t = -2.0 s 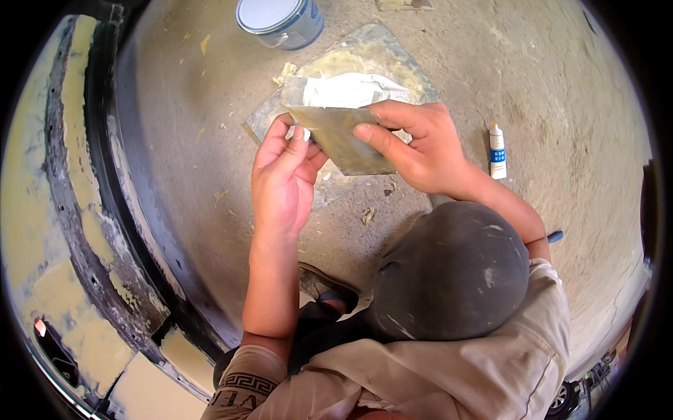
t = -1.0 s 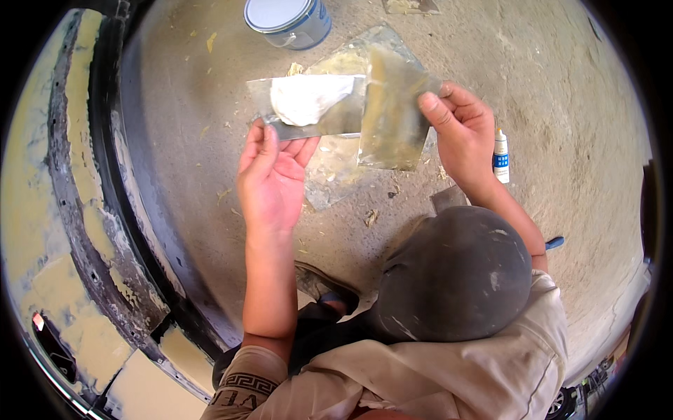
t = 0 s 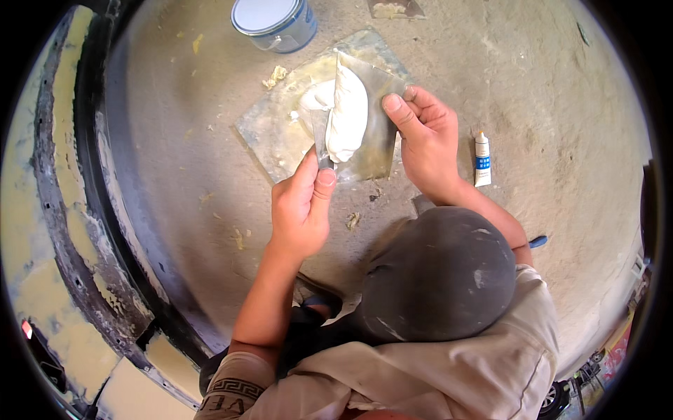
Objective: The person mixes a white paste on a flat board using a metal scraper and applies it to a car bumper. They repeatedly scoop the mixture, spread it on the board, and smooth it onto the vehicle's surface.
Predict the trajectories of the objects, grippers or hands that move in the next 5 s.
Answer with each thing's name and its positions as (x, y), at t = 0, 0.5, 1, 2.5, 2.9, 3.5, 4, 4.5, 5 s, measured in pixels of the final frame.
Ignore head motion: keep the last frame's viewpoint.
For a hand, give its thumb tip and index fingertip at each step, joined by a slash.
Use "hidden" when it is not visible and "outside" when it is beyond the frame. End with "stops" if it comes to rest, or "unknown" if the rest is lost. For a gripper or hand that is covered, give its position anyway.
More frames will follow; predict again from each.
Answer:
wide metal scraper blade: (324, 124) (336, 155) (299, 142) (375, 154) (301, 107) (292, 117) (341, 149) (327, 145) (283, 146)
wide metal scraper blade: (368, 118) (422, 54) (344, 149) (379, 49) (393, 124) (364, 121) (375, 97) (405, 44) (334, 145)
left hand: (331, 170)/(325, 145) (306, 173)/(312, 154) (286, 158)/(287, 128) (333, 109)/(354, 103) (237, 116)/(255, 96) (262, 149)/(264, 120) (342, 181)/(332, 154) (272, 154)/(292, 140) (265, 158)/(270, 129)
right hand: (389, 100)/(395, 115) (467, 49)/(451, 29) (380, 172)/(354, 177) (355, 41)/(332, 27) (401, 95)/(392, 86) (379, 97)/(384, 91) (408, 70)/(417, 63) (446, 61)/(437, 32) (372, 164)/(339, 168)

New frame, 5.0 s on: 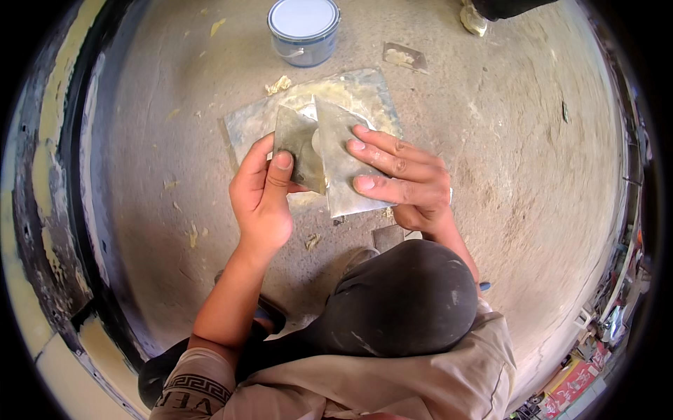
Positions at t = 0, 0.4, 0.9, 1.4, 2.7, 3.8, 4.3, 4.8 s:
wide metal scraper blade: (299, 147) (307, 160) (365, 189) (311, 138) (322, 145) (307, 162) (265, 131) (318, 159)
wide metal scraper blade: (349, 160) (365, 143) (388, 148) (400, 113) (377, 123) (348, 171) (387, 135) (387, 124)
left hand: (282, 153)/(289, 129) (256, 160)/(258, 130) (333, 139)/(350, 137) (256, 122)/(272, 109) (269, 130)/(270, 116) (262, 118)/(276, 111) (214, 128)/(223, 116) (274, 141)/(279, 128)
right hand: (373, 184)/(354, 179) (392, 169)/(375, 154) (401, 133)/(378, 131) (431, 112)/(420, 96) (399, 163)/(386, 125) (354, 171)/(337, 162) (422, 132)/(409, 126) (422, 145)/(399, 132)

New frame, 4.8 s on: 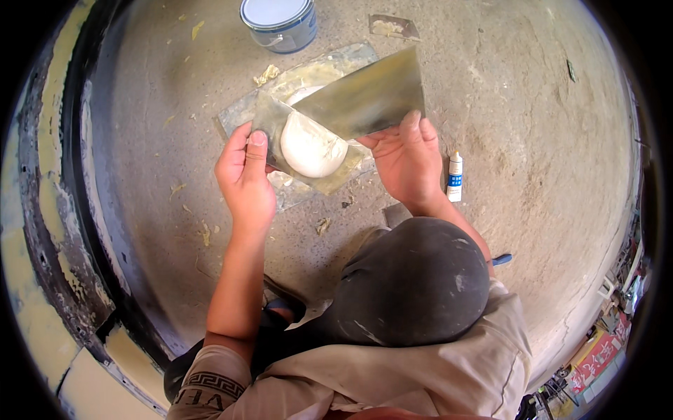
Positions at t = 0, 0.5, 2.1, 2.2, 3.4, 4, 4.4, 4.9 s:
wide metal scraper blade: (305, 144) (255, 123) (153, 158) (153, 160) (163, 172) (167, 172) stops
wide metal scraper blade: (370, 97) (352, 134) hidden hidden hidden hidden hidden hidden
white and blue hardener tube: (454, 177) (454, 177) (357, 113) (353, 114) (347, 120) (369, 113) (360, 116) (361, 117)
left hand: (255, 133)/(261, 119) (209, 134)/(217, 121) (135, 191)/(138, 179) (135, 193)/(138, 180) (141, 199)/(145, 188) (144, 198)/(147, 187) (147, 196)/(150, 187) (149, 195)/(151, 188)
right hand: (412, 114)/(384, 103) (369, 137)/(355, 126) (366, 116)/(386, 105) (363, 118)/(383, 106) (349, 122)/(365, 121) (348, 103)/(360, 104) (341, 105)/(350, 114) (340, 105)/(353, 117)

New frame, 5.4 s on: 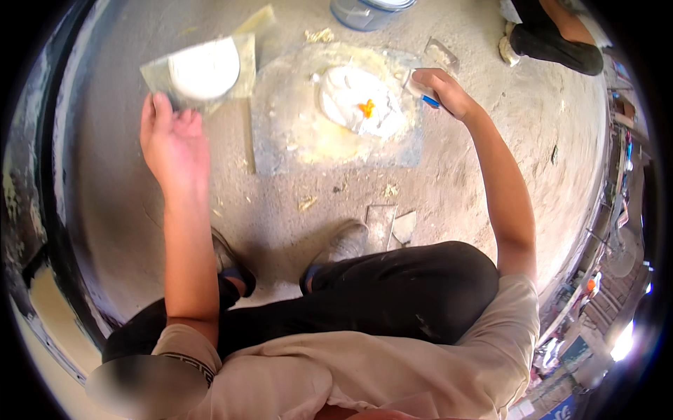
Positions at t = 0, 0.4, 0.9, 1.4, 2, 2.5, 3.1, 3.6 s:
wide metal scraper blade: (201, 71) (191, 77) (197, 71) (266, 56) (403, 128) (397, 97) (411, 73) (409, 114)
wide metal scraper blade: (258, 29) (258, 29) (258, 29) (258, 29) (433, 142) (442, 149) (401, 125) (404, 132)
white and blue hardener tube: (427, 97) outside outside stops
left hand: (159, 94)/(165, 84) (149, 97)/(155, 82) (150, 91)/(159, 77) (207, 57)/(207, 47) (363, 95)/(370, 85) (357, 74)/(359, 64) (372, 64)/(367, 40) (405, 140)/(393, 116)
right hand: (419, 75)/(419, 87) outside (499, 50)/(454, 18) (428, 243)/(404, 238) (458, 178)/(431, 151) (471, 154)/(461, 148) (462, 133)/(449, 128) (459, 133)/(447, 131)

